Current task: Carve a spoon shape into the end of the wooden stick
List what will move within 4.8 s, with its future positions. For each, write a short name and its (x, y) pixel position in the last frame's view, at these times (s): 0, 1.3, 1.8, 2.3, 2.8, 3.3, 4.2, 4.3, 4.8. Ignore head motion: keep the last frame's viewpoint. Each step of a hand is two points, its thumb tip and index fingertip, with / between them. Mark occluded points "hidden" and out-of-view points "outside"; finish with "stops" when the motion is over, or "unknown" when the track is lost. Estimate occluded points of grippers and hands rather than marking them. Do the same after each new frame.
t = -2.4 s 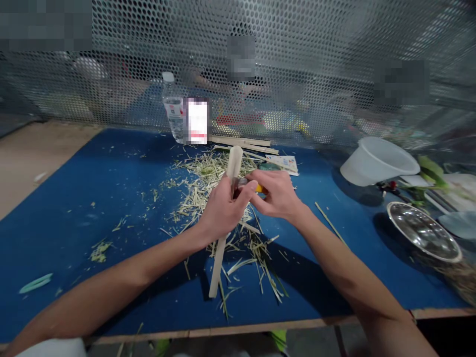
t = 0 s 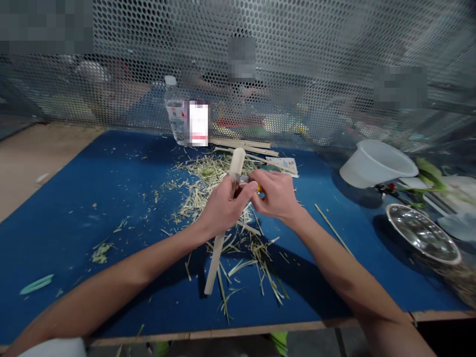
left hand: (254, 184)/(242, 192) (256, 189)/(240, 199) (259, 191)/(235, 201) (259, 196)/(239, 201) (258, 191)/(246, 198) (257, 188)/(246, 195) (254, 185)/(245, 193) (254, 186)/(242, 193) (257, 188)/(239, 198)

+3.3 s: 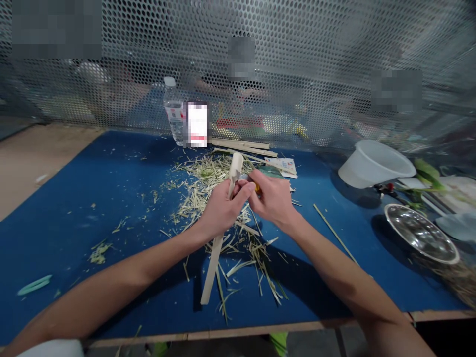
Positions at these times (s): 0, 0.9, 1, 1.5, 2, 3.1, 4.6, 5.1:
yellow and black utility knife: (259, 188) (258, 187) (258, 188) (258, 189) (259, 190) (258, 188) (271, 172) (278, 177)
left hand: (255, 188)/(244, 195) (252, 185)/(243, 193) (252, 185)/(240, 193) (256, 188)/(237, 198) (260, 194)/(235, 202) (257, 189)/(234, 203) (257, 189)/(237, 204) (256, 198)/(238, 203)
right hand: (246, 186)/(251, 190) (245, 187)/(251, 190) (244, 188)/(250, 190) (244, 188)/(250, 190) (246, 189)/(252, 192) (246, 187)/(252, 192) (260, 164)/(268, 176) (257, 170)/(263, 175)

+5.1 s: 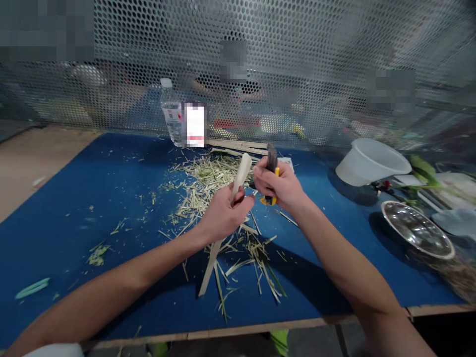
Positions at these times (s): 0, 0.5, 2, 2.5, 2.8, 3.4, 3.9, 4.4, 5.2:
yellow and black utility knife: (274, 177) (267, 177) (271, 176) (268, 184) (264, 182) (258, 185) (257, 186) stops
left hand: (253, 197)/(236, 202) (250, 196)/(233, 201) (245, 183)/(243, 191) (239, 175)/(240, 185) (234, 170)/(238, 185) (235, 173)/(234, 189) (241, 179)/(236, 191) (251, 191)/(242, 184) (257, 192)/(237, 191)
right hand: (254, 170)/(260, 175) (248, 168)/(252, 175) (252, 173)/(253, 178) (243, 178)/(258, 187) (248, 179)/(251, 180) (243, 183)/(245, 185) (243, 188)/(245, 185) stops

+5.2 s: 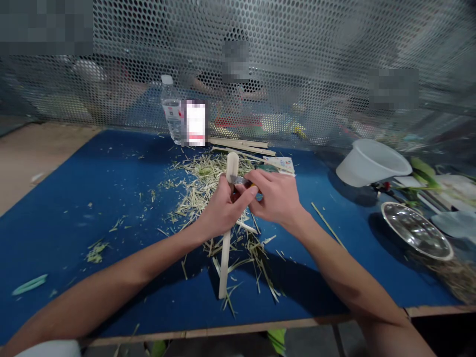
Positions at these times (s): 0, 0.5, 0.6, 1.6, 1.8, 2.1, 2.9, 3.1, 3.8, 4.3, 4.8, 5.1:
flat pale wooden stick with rounded end: (228, 227) (217, 226) (217, 225) (217, 225) (217, 224) (217, 224) (220, 228) (221, 228) (226, 234) (227, 228) (216, 223) (219, 219)
yellow and black utility knife: (256, 187) (260, 190) (259, 189) (257, 186) (257, 186) (259, 186) (265, 183) (265, 183) (263, 185) (265, 183) (276, 175) (279, 174)
left hand: (257, 191)/(237, 189) (256, 190)/(241, 189) (253, 190)/(239, 189) (252, 184)/(239, 189) (251, 182)/(240, 189) (241, 175)/(236, 192) (238, 176)/(237, 199) (238, 179)/(238, 196) (244, 198)/(240, 195) (247, 189)/(244, 196) (242, 181)/(246, 189) (238, 173)/(244, 182)
right hand: (244, 189)/(245, 186) (248, 189)/(247, 187) (246, 188)/(246, 186) (248, 187)/(248, 183) (243, 187)/(248, 186) (242, 187)/(252, 184) (245, 178)/(247, 183) (244, 181)/(247, 185) (246, 182)/(250, 187) (251, 182)/(249, 181) (263, 173)/(265, 167) (264, 169)/(270, 173)

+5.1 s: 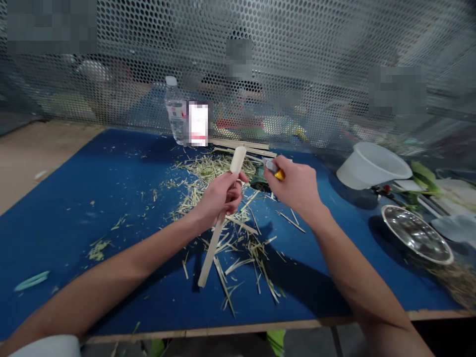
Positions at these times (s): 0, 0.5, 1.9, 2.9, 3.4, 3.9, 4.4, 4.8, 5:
yellow and black utility knife: (280, 175) (269, 179) (265, 184) (262, 185) (262, 184) (268, 183) (267, 184) (272, 183) (272, 185)
left hand: (240, 173)/(245, 182) (236, 170)/(246, 179) (250, 176)/(253, 179) (247, 175)/(242, 188) (248, 173)/(239, 192) stops
right hand: (266, 170)/(271, 173) (255, 179)/(259, 174) (253, 183)/(251, 175) (249, 182)/(248, 176) (249, 182)/(247, 178) (255, 180)/(254, 174) (255, 181)/(254, 178) stops

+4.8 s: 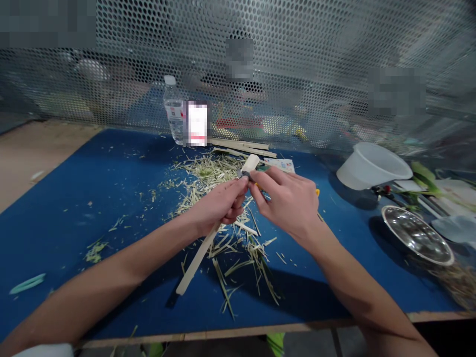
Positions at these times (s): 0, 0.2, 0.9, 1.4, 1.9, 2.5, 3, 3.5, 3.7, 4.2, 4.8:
flat pale wooden stick with rounded end: (216, 226) (216, 227) (221, 217) (217, 212) (217, 218) (214, 236) (218, 224) (221, 226) stops
yellow and black utility knife: (272, 184) (272, 186) (267, 186) (263, 188) (263, 186) (282, 167) (277, 179) (310, 160) (299, 179) (271, 188) (277, 188)
left hand: (252, 177)/(239, 196) (251, 177)/(240, 196) (245, 194)/(240, 194) (240, 178)/(240, 185) (242, 181)/(239, 190) (246, 185)/(249, 192) (249, 183)/(245, 193) (253, 187)/(255, 196) (249, 184)/(252, 190) (250, 184)/(246, 194) (260, 191)/(252, 191)
right hand: (254, 184)/(251, 180) (252, 184)/(251, 181) (251, 185)/(250, 180) (247, 186)/(245, 182) (250, 182)/(249, 177) (266, 169)/(265, 164) (254, 178)/(255, 164) (288, 147)/(288, 158) (268, 182)/(285, 187) (256, 191)/(252, 178) (259, 188)/(258, 185)

